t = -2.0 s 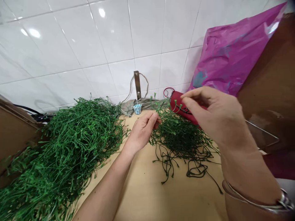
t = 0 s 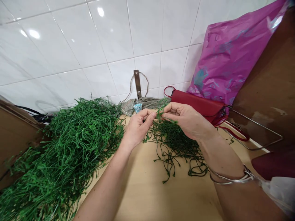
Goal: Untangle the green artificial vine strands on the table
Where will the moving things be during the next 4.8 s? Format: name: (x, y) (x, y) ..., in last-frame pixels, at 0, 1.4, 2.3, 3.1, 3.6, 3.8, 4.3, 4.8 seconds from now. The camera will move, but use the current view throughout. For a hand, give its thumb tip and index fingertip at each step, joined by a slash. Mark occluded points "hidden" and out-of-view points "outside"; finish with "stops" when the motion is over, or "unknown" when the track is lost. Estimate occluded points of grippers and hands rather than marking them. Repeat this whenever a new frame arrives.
small bunch of green artificial vine strands: (159, 114) (154, 111) (155, 112) (156, 114) (157, 114) (157, 114) (160, 116) (153, 121)
left hand: (156, 112)/(152, 122) (150, 111)/(148, 120) (152, 113)/(151, 121) (154, 116)/(153, 121) (156, 117)/(153, 123) (155, 117)/(151, 123) (157, 115)/(148, 126) (150, 112)/(152, 119)
right hand: (159, 117)/(164, 115) (164, 114)/(158, 115) (182, 104)/(178, 106) (155, 117)/(159, 116) (157, 115)/(161, 115) (155, 118)/(161, 117) (163, 113)/(169, 113) (187, 106)/(190, 104)

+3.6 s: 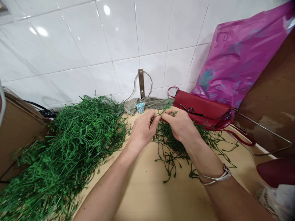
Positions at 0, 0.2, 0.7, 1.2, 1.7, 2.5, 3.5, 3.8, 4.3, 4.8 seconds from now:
small bunch of green artificial vine strands: (160, 114) (160, 114) (164, 116) (156, 120) (154, 115) (157, 121) (143, 126) (145, 127) (148, 129) (144, 129)
left hand: (159, 117)/(156, 123) (159, 117)/(154, 123) (160, 114)/(151, 125) (154, 112)/(155, 119) (165, 119)/(161, 115) (163, 124)/(159, 129) (147, 123)/(144, 134) (148, 122)/(146, 133) (152, 126)/(150, 137) (148, 125)/(145, 132)
right hand: (160, 115)/(165, 116) (158, 118)/(164, 118) (166, 113)/(173, 114) (192, 107)/(194, 105) (161, 119)/(164, 118) (161, 123)/(163, 121) (174, 119)/(176, 118) (189, 117)/(192, 114) (157, 124)/(162, 128) (170, 119)/(170, 118)

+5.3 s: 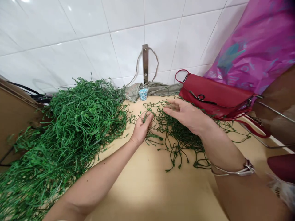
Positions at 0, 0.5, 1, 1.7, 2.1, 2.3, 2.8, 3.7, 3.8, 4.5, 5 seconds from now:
small bunch of green artificial vine strands: (148, 118) (146, 121) (148, 118) (152, 119) (151, 120) (152, 118) (152, 115) (154, 117) (154, 117) (150, 116) (150, 117)
left hand: (155, 114)/(151, 120) (147, 113)/(149, 114) (154, 116)/(154, 115) (154, 114)/(151, 115) (152, 113)/(148, 114) (152, 114)/(149, 113) (152, 114)/(149, 114) (152, 113)/(150, 115) (156, 116)/(152, 114) (156, 116)/(150, 115) (153, 113)/(147, 116)
right hand: (162, 109)/(163, 103) (164, 127)/(161, 124) (172, 103)/(169, 106) (165, 113)/(165, 116) (163, 112)/(161, 111) (155, 118)/(156, 117) (153, 114)/(155, 115) (156, 116)/(157, 115) (153, 117)/(154, 116) (153, 116)/(154, 114) (152, 116)/(153, 116)

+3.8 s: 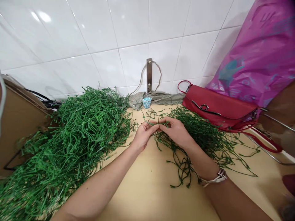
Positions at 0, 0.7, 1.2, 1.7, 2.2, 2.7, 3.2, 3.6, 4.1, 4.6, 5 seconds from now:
small bunch of green artificial vine strands: (158, 126) (153, 125) (153, 126) (145, 128) (152, 126) (153, 127) (153, 124) (154, 124) (154, 139) (163, 139) (153, 127)
left hand: (159, 125)/(155, 123) (159, 125)/(153, 124) (156, 123)/(151, 125) (155, 122)/(147, 127) (151, 119)/(146, 123) (156, 123)/(154, 126) (157, 123)/(160, 121) (158, 124)/(157, 120) (158, 124)/(154, 133) (168, 128)/(165, 138) (148, 118)/(153, 122)
right hand: (157, 126)/(158, 126) (156, 125)/(157, 123) (155, 125)/(156, 125) (152, 131)/(148, 137) (162, 127)/(162, 129) (152, 128)/(152, 130) (185, 110)/(184, 108) (160, 127)/(159, 131) (163, 129)/(161, 132) unknown

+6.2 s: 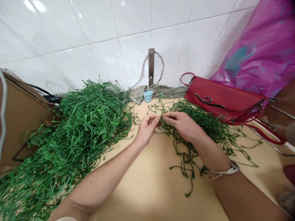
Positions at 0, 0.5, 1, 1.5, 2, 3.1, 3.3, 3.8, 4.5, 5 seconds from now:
small bunch of green artificial vine strands: (160, 118) (159, 119) (157, 126) (155, 126) (154, 122) (149, 126) (155, 120) (161, 117) (159, 118) (164, 120)
left hand: (162, 117)/(158, 120) (162, 118)/(158, 122) (163, 116)/(158, 123) (161, 114)/(154, 124) (157, 115)/(157, 121) (157, 111)/(150, 123) (157, 111)/(158, 118) (169, 121)/(166, 119) (165, 122)/(164, 119) (168, 123)/(161, 120)
right hand: (159, 118)/(162, 122) (161, 121)/(159, 122) (164, 121)/(159, 124) (160, 119)/(161, 126) (191, 110)/(187, 113) (186, 90)/(192, 111) (195, 97)/(205, 112) (169, 117)/(163, 115) (163, 120)/(162, 124) (168, 118)/(167, 121)

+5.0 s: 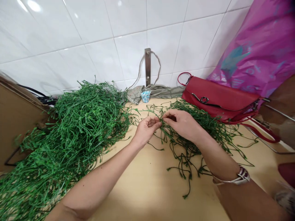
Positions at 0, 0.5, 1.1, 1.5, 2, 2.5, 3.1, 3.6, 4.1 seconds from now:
small bunch of green artificial vine strands: (161, 121) (161, 121) (157, 120) (154, 121) (149, 118) (155, 121) (149, 121) (150, 119) (153, 119)
left hand: (165, 124)/(158, 121) (163, 120)/(157, 123) (162, 118)/(154, 123) (158, 118)/(152, 124) (153, 113)/(148, 119) (158, 119)/(155, 121) (153, 116)/(148, 121) (154, 115)/(149, 119) (157, 118)/(154, 119)
right hand: (164, 119)/(164, 122) (163, 123)/(163, 127) (160, 121)/(159, 122) (160, 125)/(158, 128) (187, 109)/(186, 110) (158, 123)/(158, 123) (153, 132)/(149, 130) (192, 106)/(191, 109) (159, 125)/(163, 131)

